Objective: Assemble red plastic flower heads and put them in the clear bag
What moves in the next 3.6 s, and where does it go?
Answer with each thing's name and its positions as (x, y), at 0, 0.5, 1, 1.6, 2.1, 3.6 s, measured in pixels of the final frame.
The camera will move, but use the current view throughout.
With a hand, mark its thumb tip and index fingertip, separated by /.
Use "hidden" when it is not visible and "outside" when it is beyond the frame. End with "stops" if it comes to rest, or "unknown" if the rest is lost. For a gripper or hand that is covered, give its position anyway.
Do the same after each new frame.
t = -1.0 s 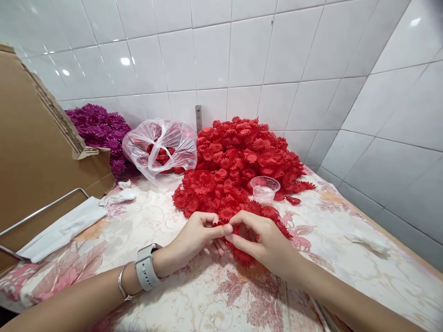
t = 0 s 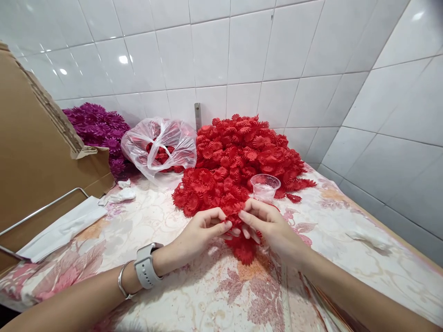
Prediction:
red plastic flower head: (234, 220) (223, 217) (225, 224) (234, 213) (216, 209) (223, 214)
left hand: (237, 224)/(229, 229) (231, 215)/(228, 220) (235, 226)/(219, 233) (231, 214)/(228, 222) (222, 205)/(222, 215) (228, 215)/(226, 221)
right hand: (236, 212)/(243, 222) (242, 204)/(257, 210) (226, 235)/(231, 239) (239, 210)/(243, 217) (253, 199)/(258, 207) (243, 209)/(255, 217)

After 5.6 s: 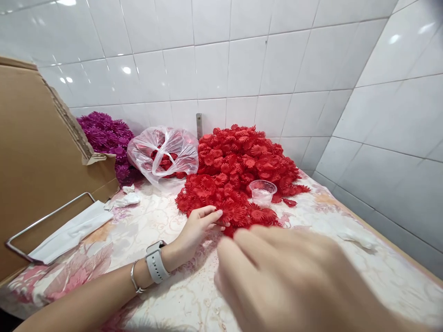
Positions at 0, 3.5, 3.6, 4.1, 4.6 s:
red plastic flower head: (221, 219) (222, 218) (223, 218) (227, 215) (235, 215)
left hand: (229, 214)/(220, 222) (229, 216)/(228, 222) (228, 216)/(228, 221) (228, 217)/(227, 218) (235, 224)/(234, 217)

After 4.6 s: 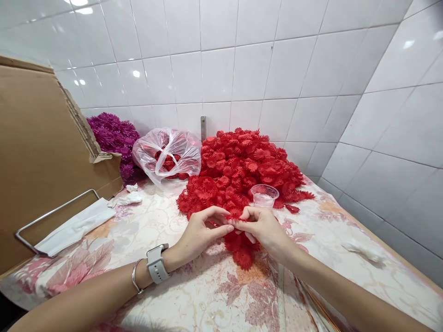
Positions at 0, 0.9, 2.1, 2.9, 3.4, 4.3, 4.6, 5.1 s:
red plastic flower head: (233, 218) (185, 178) (180, 167) hidden hidden hidden hidden hidden
dark red plastic flower piece: hidden hidden hidden (195, 190) (198, 187) (183, 189) (192, 190) (196, 201)
left hand: (233, 227)/(232, 219) (186, 183)/(189, 183) (186, 170)/(184, 163) (197, 173)/(197, 195) (202, 182)/(207, 178) (186, 179)/(179, 197) (193, 179)/(196, 183) (206, 193)/(208, 186)
right hand: (228, 219)/(244, 225) (240, 213)/(234, 210) (244, 214)/(237, 221) (242, 220)/(235, 227) stops

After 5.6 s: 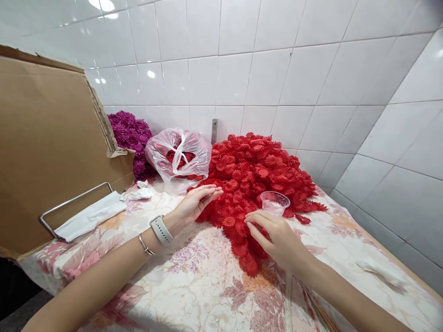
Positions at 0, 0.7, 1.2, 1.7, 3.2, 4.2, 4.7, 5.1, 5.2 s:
dark red plastic flower piece: (206, 198) (202, 198) (203, 199) (213, 208) (228, 217) (232, 223) (236, 221) hidden hidden
left hand: (214, 189)/(217, 186) (206, 181)/(201, 205) (212, 182)/(214, 195) (223, 191)/(216, 212) (224, 197)/(240, 204) (230, 202)/(250, 218) (231, 208)/(240, 217) (234, 223)/(245, 211) (236, 222)/(244, 212)
right hand: (251, 223)/(244, 228) (251, 223)/(245, 228) (267, 202)/(259, 203) (265, 199)/(272, 200) (250, 217)/(226, 214) (255, 224)/(233, 220) (246, 224)/(233, 216) (265, 197)/(268, 196) (281, 189)/(282, 183)

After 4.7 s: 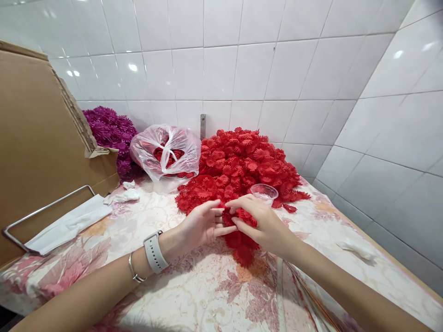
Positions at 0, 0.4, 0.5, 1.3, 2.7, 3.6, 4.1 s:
left hand: (222, 204)/(232, 212) (226, 218)/(236, 206) (228, 217)/(235, 207) (228, 226)/(239, 218) (228, 223)/(234, 218) (228, 225)/(236, 220) (239, 244)/(248, 235)
right hand: (237, 218)/(225, 211) (255, 190)/(258, 190) (269, 182)/(270, 176) (273, 186)/(261, 183) (273, 186)/(260, 185) (270, 189)/(258, 193) (273, 185)/(265, 187)

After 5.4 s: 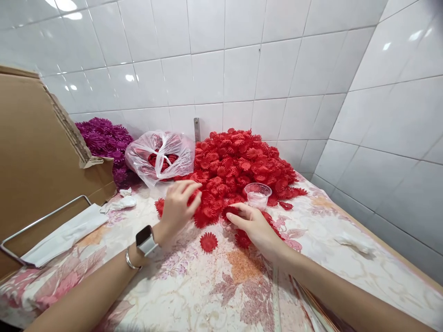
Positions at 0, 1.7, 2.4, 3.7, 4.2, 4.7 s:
handful of red plastic flowers: (206, 207) (219, 184) (207, 194) (216, 182) (223, 112) (224, 130)
left hand: (200, 194)/(202, 187) (232, 183)/(231, 182) (204, 201)/(205, 186) (223, 183)/(220, 179) (228, 116)/(224, 113) (217, 119)/(215, 115)
right hand: (227, 214)/(225, 211) (228, 219)/(223, 218) (225, 222)/(220, 224) (226, 222)/(219, 224) (225, 231)/(214, 226) (225, 228)/(214, 225)

